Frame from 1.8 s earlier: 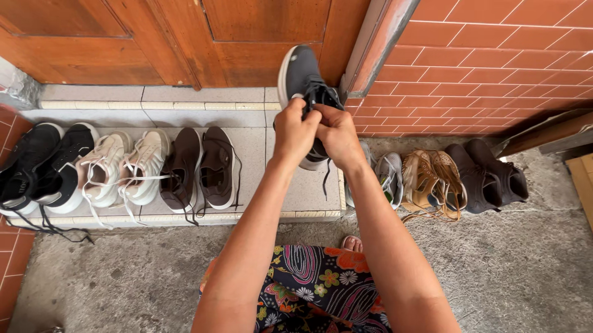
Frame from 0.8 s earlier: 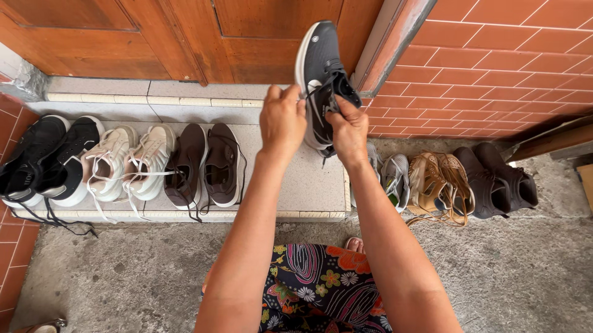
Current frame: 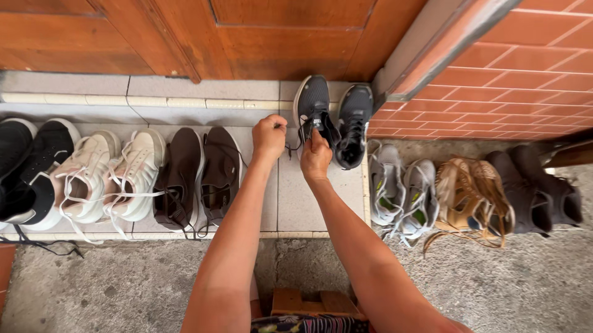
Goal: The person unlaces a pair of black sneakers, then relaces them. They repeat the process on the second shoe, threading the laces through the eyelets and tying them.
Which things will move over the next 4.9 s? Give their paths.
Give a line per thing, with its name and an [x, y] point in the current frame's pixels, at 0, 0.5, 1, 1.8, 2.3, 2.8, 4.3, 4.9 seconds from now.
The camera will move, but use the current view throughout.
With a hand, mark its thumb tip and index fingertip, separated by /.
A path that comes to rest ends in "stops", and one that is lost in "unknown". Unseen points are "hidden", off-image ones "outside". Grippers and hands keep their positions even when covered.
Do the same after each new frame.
black mesh sneaker with white sole: [314, 116] [302, 127] [302, 131] [302, 131] [303, 132] stops
dark gray shoelace: [304, 125] [296, 134] [294, 140] [298, 141] stops
left hand: [281, 125]/[284, 122] [280, 129]/[283, 125] [274, 131]/[275, 127] [285, 144]/[288, 148] [293, 138]/[292, 140] [293, 136]/[292, 136] [289, 152]/[284, 144] [296, 155]/[292, 146]
right hand: [309, 140]/[312, 127] [292, 150]/[294, 146] [290, 146]/[288, 139] [300, 148]/[301, 146] [299, 146]/[301, 136] [300, 146]/[301, 135] [304, 139]/[304, 141] [313, 138]/[309, 142]

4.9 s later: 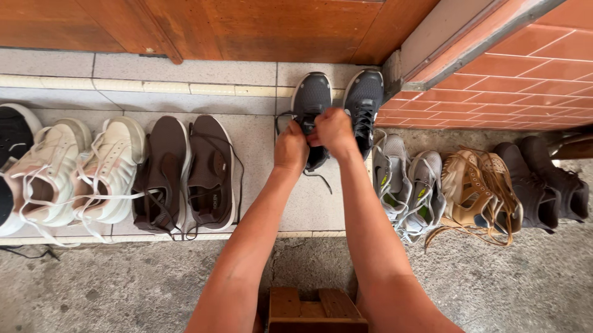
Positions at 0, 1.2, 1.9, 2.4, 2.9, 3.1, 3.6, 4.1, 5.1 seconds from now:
black mesh sneaker with white sole: [310, 116] [302, 105] [300, 106] [303, 107] [301, 108] [302, 107] [299, 117] [311, 115] [311, 115]
dark gray shoelace: [304, 117] [302, 111] [302, 112] [312, 155] [317, 128] [317, 128] [310, 126] [314, 119] [315, 123]
left hand: [299, 135]/[294, 124] [292, 125]/[288, 115] [290, 128]/[288, 116] [293, 127]/[289, 121] [314, 133]/[314, 129] [316, 130]/[316, 125] [302, 126]/[303, 127] [288, 121]/[289, 121] [298, 122]/[289, 127]
right hand: [321, 117]/[316, 123] [300, 120]/[303, 113] [304, 126]/[304, 125] [303, 153]/[305, 156] [327, 129]/[327, 133] [327, 128]/[327, 133] [315, 138]/[319, 133] [328, 129]/[330, 131] [356, 141]/[352, 137]

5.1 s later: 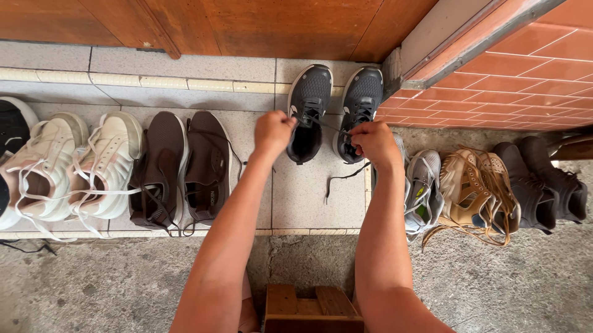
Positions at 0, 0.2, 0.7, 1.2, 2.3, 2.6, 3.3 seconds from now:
left hand: [296, 118]/[286, 123] [279, 110]/[273, 120] [332, 133]/[323, 147] [323, 134]/[323, 142] [334, 124]/[331, 128] [336, 131]/[336, 129] [318, 133]/[315, 124]
right hand: [355, 139]/[351, 134] [353, 141]/[351, 135] [348, 141]/[346, 137] [378, 153]/[372, 147] [352, 123]/[346, 126] [337, 121]/[335, 118] [326, 131]/[324, 125]

